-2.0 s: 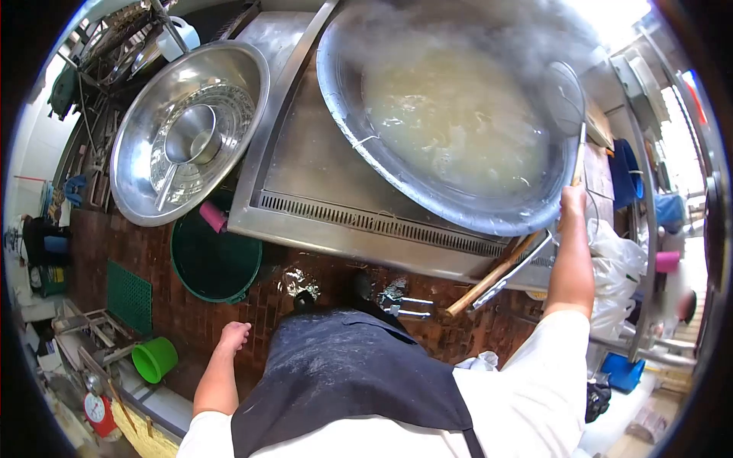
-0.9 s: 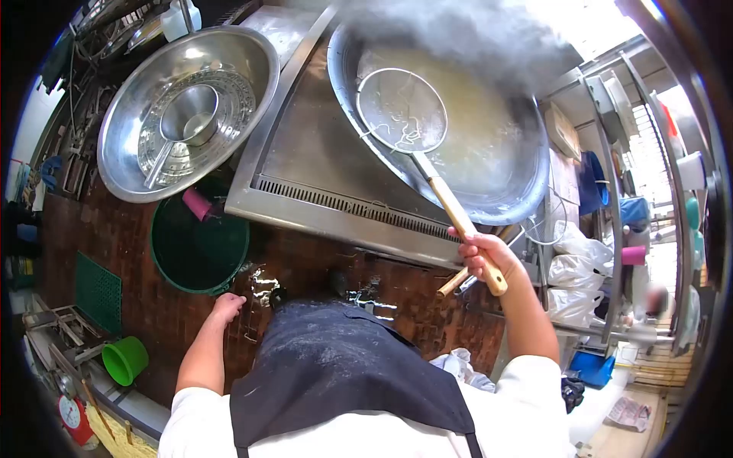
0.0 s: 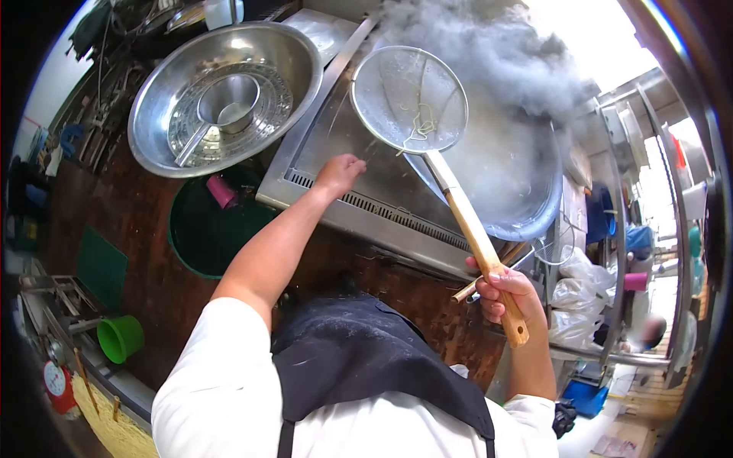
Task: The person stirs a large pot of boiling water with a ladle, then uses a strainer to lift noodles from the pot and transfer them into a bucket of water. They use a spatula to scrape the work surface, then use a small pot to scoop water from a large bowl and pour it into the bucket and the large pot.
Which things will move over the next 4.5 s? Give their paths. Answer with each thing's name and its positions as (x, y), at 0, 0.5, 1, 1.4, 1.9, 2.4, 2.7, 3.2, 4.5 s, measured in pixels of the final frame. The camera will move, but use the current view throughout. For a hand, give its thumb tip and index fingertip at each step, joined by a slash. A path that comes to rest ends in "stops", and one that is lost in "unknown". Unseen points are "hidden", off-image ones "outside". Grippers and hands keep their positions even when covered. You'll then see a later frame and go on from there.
mesh strainer with wooden handle: (436, 165) (450, 162) (382, 145) (108, 252) (85, 222) (133, 105) (133, 109) (70, 163) (572, 172)
left hand: (365, 165)/(360, 167) (353, 125)/(354, 113) (256, 327)/(248, 322) (197, 367)/(199, 370) (153, 369)/(155, 367) (132, 349)/(136, 351) (134, 348)/(139, 350) (145, 350)/(149, 351) (307, 293)/(303, 291)
right hand: (496, 275)/(472, 260) (498, 262)/(480, 248) (453, 253)/(434, 237) (171, 303)/(165, 294) (103, 241)/(105, 243) (137, 146)/(145, 131) (140, 153)/(145, 134) (89, 211)/(95, 188) (549, 212)/(552, 209)

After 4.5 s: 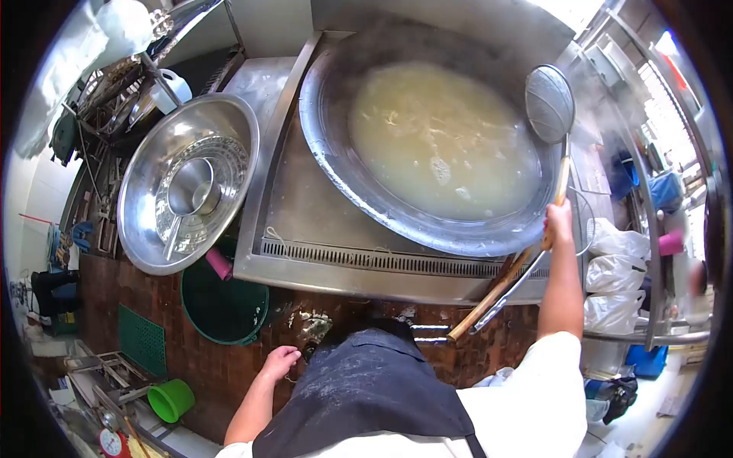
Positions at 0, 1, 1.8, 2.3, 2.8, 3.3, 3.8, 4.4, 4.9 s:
mesh strainer with wooden handle: (566, 147) (424, 150) (373, 242) (385, 239) (522, 142) (488, 152) (421, 206) (386, 271) (326, 266)
left hand: (299, 354)/(298, 352) (282, 357)/(282, 360) (257, 368)/(257, 375) (252, 363)/(253, 368) (272, 352)/(273, 354) (284, 376)/(285, 378) (277, 362)/(278, 364) (412, 358)/(405, 351) (383, 354)/(385, 352)
right hand: (549, 206)/(553, 201) (448, 204)/(444, 202) (393, 360)/(403, 338) (413, 358)/(420, 338) (510, 217)/(514, 219) (493, 203)/(497, 207) (451, 258)/(446, 257) (381, 373)/(383, 363) (357, 372)/(362, 357)

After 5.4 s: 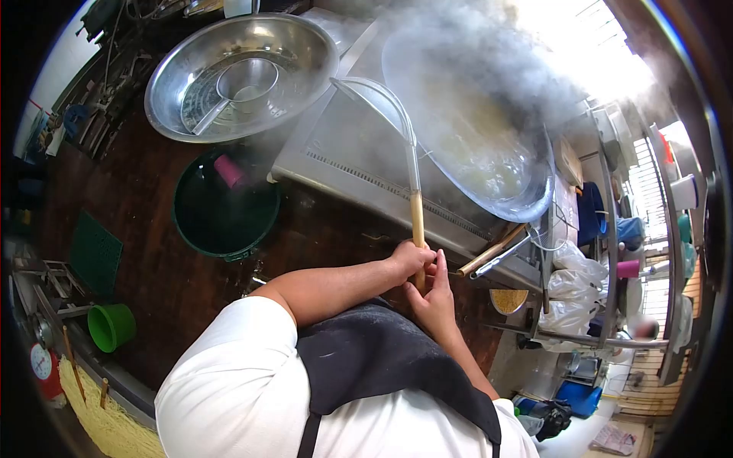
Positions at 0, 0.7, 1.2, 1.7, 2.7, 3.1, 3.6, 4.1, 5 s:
mesh strainer with wooden handle: (412, 166) (447, 184) (491, 181) (475, 189) (553, 167) (493, 162) (459, 153) (452, 176) (553, 148)
left hand: (435, 255)/(433, 253) (388, 289)/(383, 281) (273, 283)/(267, 289) (262, 293)/(255, 300) (277, 271)/(272, 277) (293, 272)/(290, 277) (255, 293)/(252, 298) (250, 292)/(247, 299) (268, 274)/(266, 278)
right hand: (410, 283)/(439, 253) (441, 283)/(446, 276) (479, 260)/(479, 260) (460, 287)/(460, 277) (542, 201)/(540, 202) (500, 200)/(500, 202) (477, 225)/(465, 219) (452, 284)/(455, 270) (536, 185)/(538, 185)

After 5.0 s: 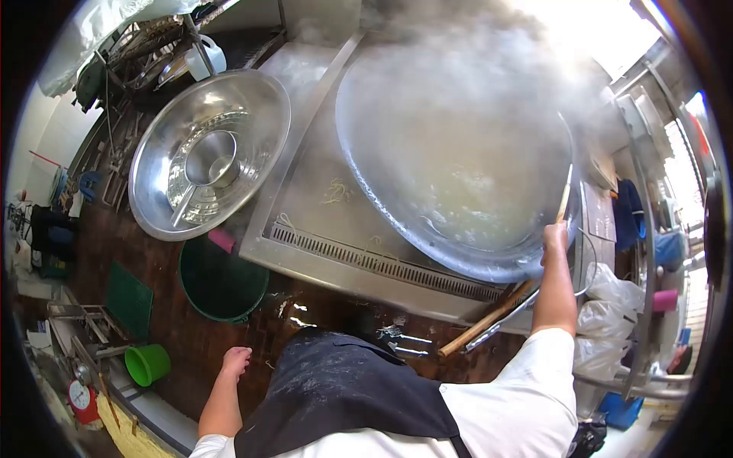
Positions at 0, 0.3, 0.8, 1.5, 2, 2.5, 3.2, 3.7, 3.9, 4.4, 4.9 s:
mesh strainer with wooden handle: (570, 173) (514, 156) (437, 184) (390, 253) (370, 273) (421, 242) (489, 203) (561, 173) (522, 147) (446, 169) (398, 256)
left hand: (250, 350)/(250, 353) (268, 359)/(268, 362) (257, 359)/(257, 361) (246, 370)/(246, 373) (240, 360)/(238, 367) (250, 352)/(247, 356) (274, 321)/(271, 326) (272, 341)/(271, 344) (274, 357)/(274, 360) (268, 354)/(267, 358) (240, 360)/(240, 365)
right hand: (550, 227)/(554, 225) (509, 204)/(509, 204) (456, 239)/(450, 235) (385, 368)/(394, 346) (387, 386)/(400, 364) (430, 373)/(432, 342) (491, 319)/(492, 303) (551, 224)/(551, 223) (510, 188)/(512, 191) (448, 216)/(449, 217) (399, 354)/(400, 337)

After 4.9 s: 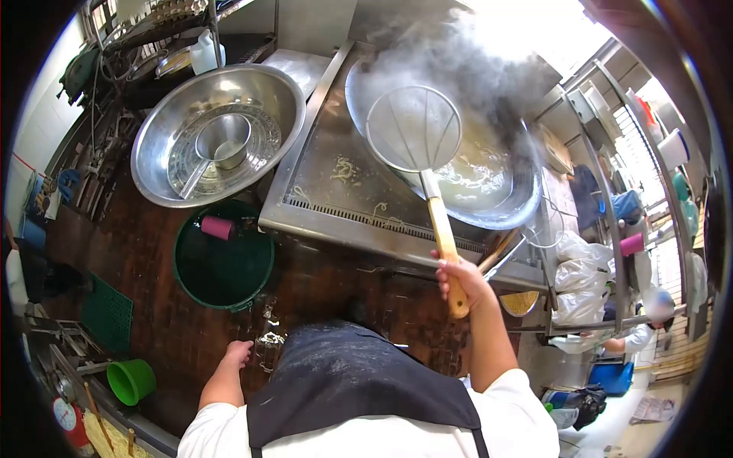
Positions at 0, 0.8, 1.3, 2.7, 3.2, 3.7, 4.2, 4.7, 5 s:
mesh strainer with wooden handle: (429, 182) (424, 202) (505, 149) (431, 185) (404, 195) (396, 198) (404, 209) (427, 207) (435, 189)
left hand: (252, 342)/(250, 350) (251, 342)/(248, 348) (285, 294)/(284, 299) (406, 252)/(410, 263) (433, 273)/(435, 276) (433, 274)/(431, 277) (443, 289)/(437, 287) (340, 318)/(332, 310) (283, 325)/(274, 328)
right hand: (441, 263)/(435, 255) (444, 301)/(450, 286) (495, 211)/(496, 213) (432, 254)/(428, 249) (414, 299)/(417, 286) (450, 309)/(450, 299) (422, 315)/(431, 292) (450, 295)/(452, 295) (449, 279)/(449, 284)

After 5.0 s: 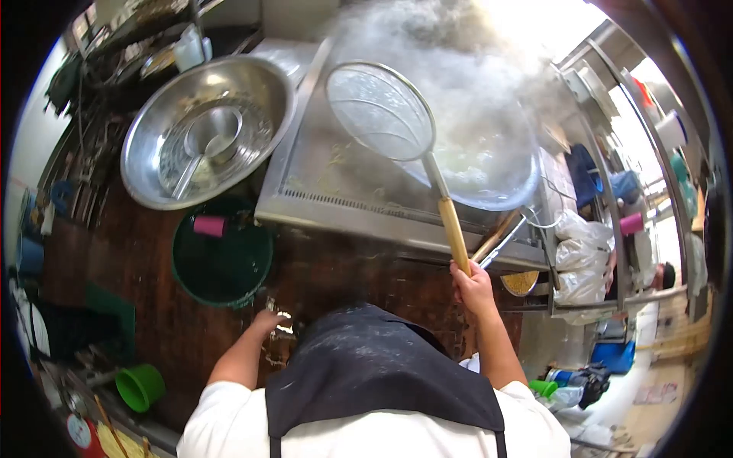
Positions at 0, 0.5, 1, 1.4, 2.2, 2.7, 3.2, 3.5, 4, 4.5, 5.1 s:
mesh strainer with wooden handle: (434, 173) (536, 141) (475, 113) (434, 119) (538, 136) (477, 156) (430, 164) (417, 179) (412, 180) (498, 141) (487, 115)
left hand: (287, 318)/(278, 322) (272, 303)/(271, 309) (301, 323)/(299, 328) (288, 323)/(286, 328) (295, 288)/(293, 293) (290, 329)/(289, 337) (261, 319)/(259, 326) (261, 337)/(259, 344) (251, 329)/(248, 337) (263, 315)/(261, 320) (297, 313)/(293, 319)
right hand: (453, 264)/(453, 269) (516, 183)/(521, 184) (473, 147)/(473, 149) (445, 154)/(446, 157) (532, 175)/(531, 176) (491, 196)/(494, 196) (465, 216)/(453, 214) (423, 272)/(424, 260) (427, 282)/(433, 267) (490, 208)/(492, 210) (491, 149)/(489, 151)

